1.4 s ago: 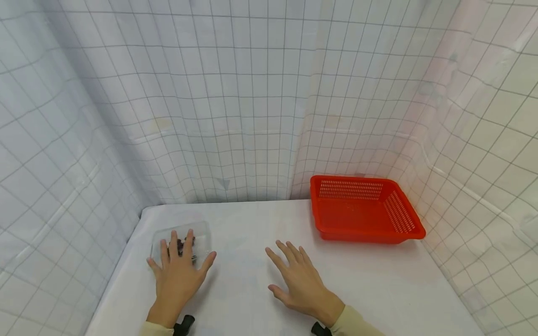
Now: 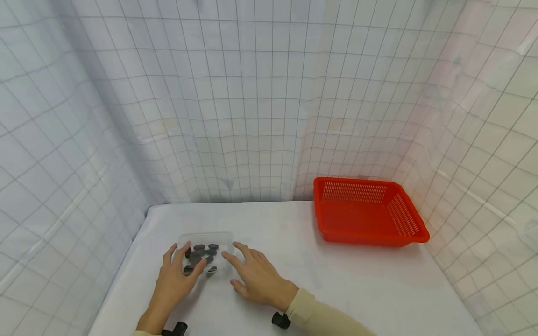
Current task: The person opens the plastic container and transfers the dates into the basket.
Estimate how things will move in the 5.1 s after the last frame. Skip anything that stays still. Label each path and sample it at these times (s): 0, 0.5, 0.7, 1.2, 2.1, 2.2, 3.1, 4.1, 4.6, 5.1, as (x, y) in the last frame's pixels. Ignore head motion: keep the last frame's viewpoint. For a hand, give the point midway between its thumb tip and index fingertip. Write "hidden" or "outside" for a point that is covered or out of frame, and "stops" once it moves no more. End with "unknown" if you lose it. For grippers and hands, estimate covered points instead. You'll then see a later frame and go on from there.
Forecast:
clear plastic clamshell container: (207, 255) (225, 259) (232, 260) (245, 262) (264, 261) (268, 261) (281, 256) stops
dark brown date: (198, 254) (215, 258) (222, 259) (236, 260) (255, 259) (259, 259) hidden hidden hidden hidden
dark brown date: (208, 260) (227, 266) (234, 267) (247, 269) (267, 268) (270, 268) hidden hidden hidden hidden
dark brown date: (195, 260) (213, 264) (220, 265) (234, 266) (254, 266) (257, 266) hidden hidden hidden hidden
left hand: (188, 252) (206, 258) (213, 259) (227, 263) (248, 267) (250, 267) (252, 266) (251, 275) stops
right hand: (218, 267) (230, 270) (237, 269) (253, 270) (276, 270) (278, 269) (260, 278) (253, 280) (252, 279) (253, 264)

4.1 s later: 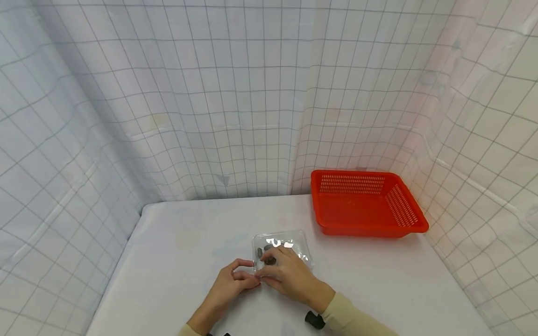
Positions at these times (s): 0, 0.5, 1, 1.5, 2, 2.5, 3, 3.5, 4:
left hand: (249, 272) (250, 272) (248, 270) (246, 266) (249, 258) (244, 259) (243, 260) (244, 262) (250, 262)
right hand: (251, 277) (250, 277) (250, 262) (263, 260) (267, 264) (278, 260) (282, 242) (287, 227) (288, 229)

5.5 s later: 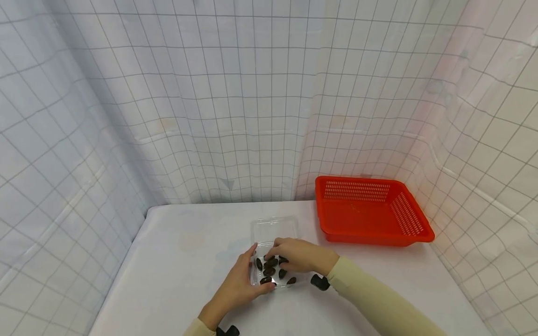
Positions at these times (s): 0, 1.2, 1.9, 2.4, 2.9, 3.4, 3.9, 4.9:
dark brown date: (269, 266) (270, 268) (272, 268) (274, 263) (283, 249) (300, 231) (318, 215) (339, 202)
right hand: (266, 262) (262, 268) (263, 268) (267, 263) (275, 251) (292, 233) (310, 217) (329, 204)

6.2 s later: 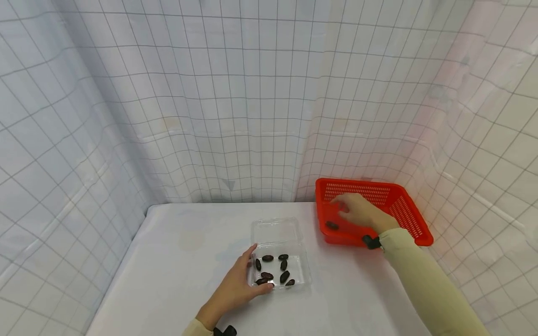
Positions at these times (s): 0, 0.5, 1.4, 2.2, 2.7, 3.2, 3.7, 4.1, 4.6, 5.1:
dark brown date: (284, 277) (284, 277) (284, 277) (282, 278) (280, 276) (283, 266) (288, 255) (292, 248) (297, 234) (308, 216)
right hand: (326, 209) (309, 220) (269, 263) (273, 278) (273, 277) (276, 266) (281, 255) (285, 250) (288, 237) (300, 218)

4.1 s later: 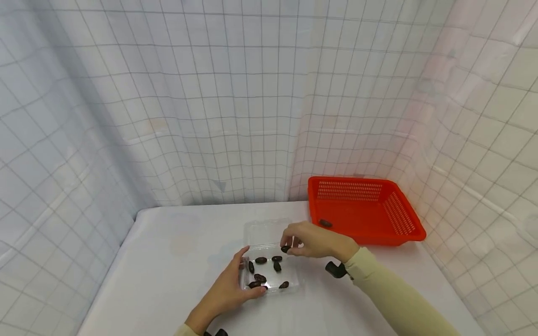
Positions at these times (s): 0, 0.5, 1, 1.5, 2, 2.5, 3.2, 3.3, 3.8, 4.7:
dark brown date: (286, 248) (290, 234) (300, 216) (313, 210) (323, 207) (326, 203) (323, 218) stops
right hand: (278, 252) (281, 237) (293, 218) (306, 212) (315, 209) (317, 204) (315, 206) (313, 207) (300, 215) (283, 237)

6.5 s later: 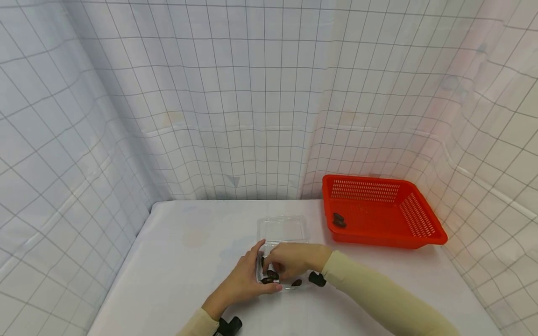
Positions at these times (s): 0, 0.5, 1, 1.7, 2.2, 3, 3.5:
dark brown date: (272, 274) (274, 275) (277, 270) (281, 263) (289, 251) (310, 231) (322, 220)
right hand: (265, 275) (267, 276) (268, 272) (272, 263) (279, 253) (301, 233) (313, 221)

